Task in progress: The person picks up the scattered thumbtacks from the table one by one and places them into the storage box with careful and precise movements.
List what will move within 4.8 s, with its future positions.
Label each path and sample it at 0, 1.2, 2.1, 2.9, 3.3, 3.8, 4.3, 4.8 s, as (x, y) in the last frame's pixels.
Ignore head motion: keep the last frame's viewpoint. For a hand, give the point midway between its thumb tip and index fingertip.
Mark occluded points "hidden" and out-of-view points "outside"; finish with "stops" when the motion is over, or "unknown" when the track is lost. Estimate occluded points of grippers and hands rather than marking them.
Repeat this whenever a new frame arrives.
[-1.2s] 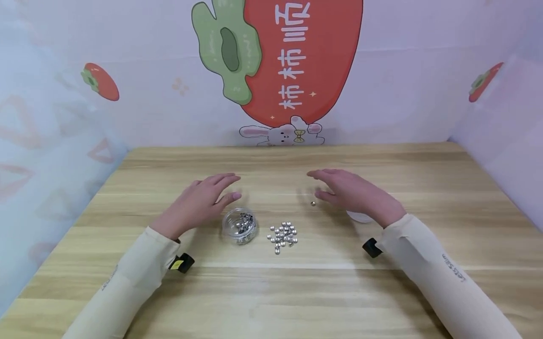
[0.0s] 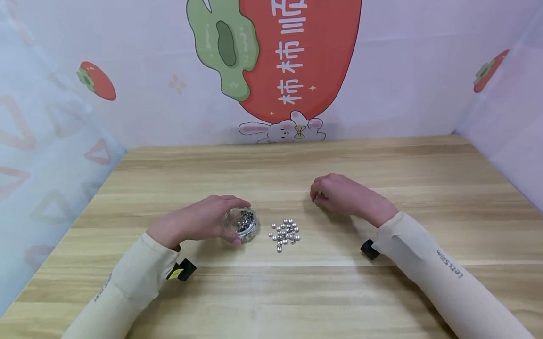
silver thumbtack: (314, 199) (315, 200) (303, 201) (254, 214) (251, 215) hidden hidden hidden
right hand: (311, 203) (312, 200) (298, 204) (251, 220) (245, 218) (244, 210) (274, 210) (289, 222)

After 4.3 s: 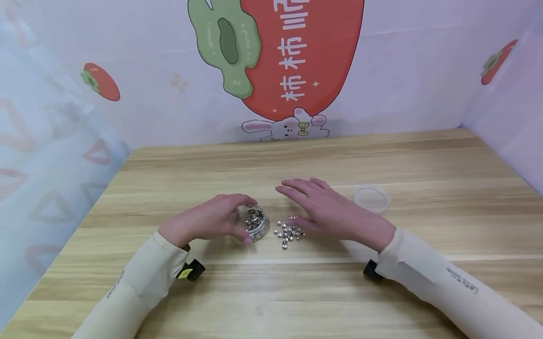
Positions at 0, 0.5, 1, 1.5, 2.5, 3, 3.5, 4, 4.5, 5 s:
silver thumbtack: hidden hidden (300, 225) (299, 224) (253, 211) hidden hidden hidden hidden hidden
right hand: (278, 207) (293, 219) (298, 229) (299, 229) (247, 211) (242, 208) (241, 212) (248, 212) (272, 211) (293, 231)

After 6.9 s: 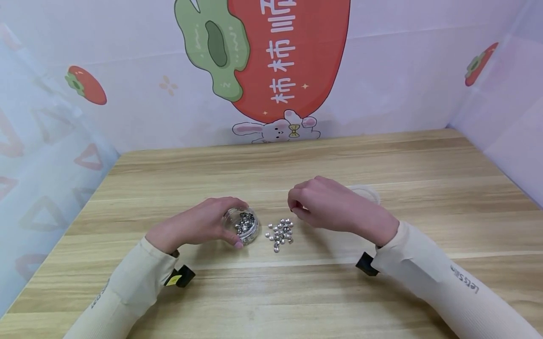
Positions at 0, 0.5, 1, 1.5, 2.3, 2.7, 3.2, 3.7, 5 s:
silver thumbtack: (292, 210) (278, 216) (249, 215) hidden hidden hidden hidden hidden hidden
right hand: (292, 213) (278, 220) (251, 220) (235, 210) (237, 214) (239, 214) (266, 209) unknown

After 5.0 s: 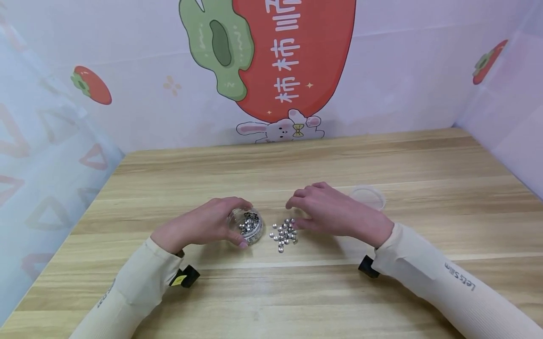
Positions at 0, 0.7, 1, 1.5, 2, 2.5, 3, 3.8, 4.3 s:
silver thumbtack: hidden (293, 225) (293, 224) (295, 218) (294, 213) (273, 215) (250, 215) hidden hidden
right hand: (286, 220) (294, 227) (293, 227) (294, 220) (294, 215) (273, 219) (250, 219) (237, 214) (237, 218)

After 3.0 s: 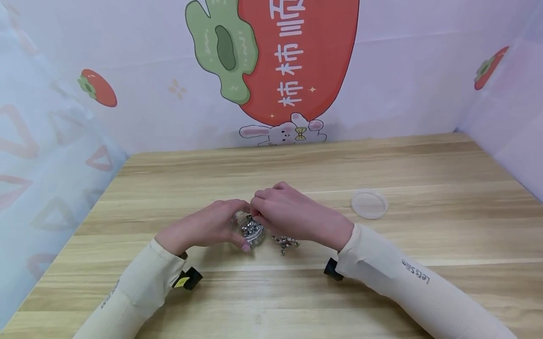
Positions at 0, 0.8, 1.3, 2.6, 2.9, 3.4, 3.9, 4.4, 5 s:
right hand: (253, 221) (240, 216) (240, 220) (275, 211) (275, 210) (278, 211) (287, 222) (292, 226) (292, 226)

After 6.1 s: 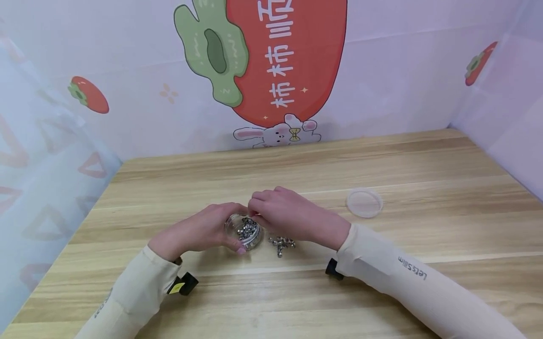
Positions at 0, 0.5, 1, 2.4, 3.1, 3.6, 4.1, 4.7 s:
right hand: (251, 221) (244, 220) (230, 218) (233, 223) unknown

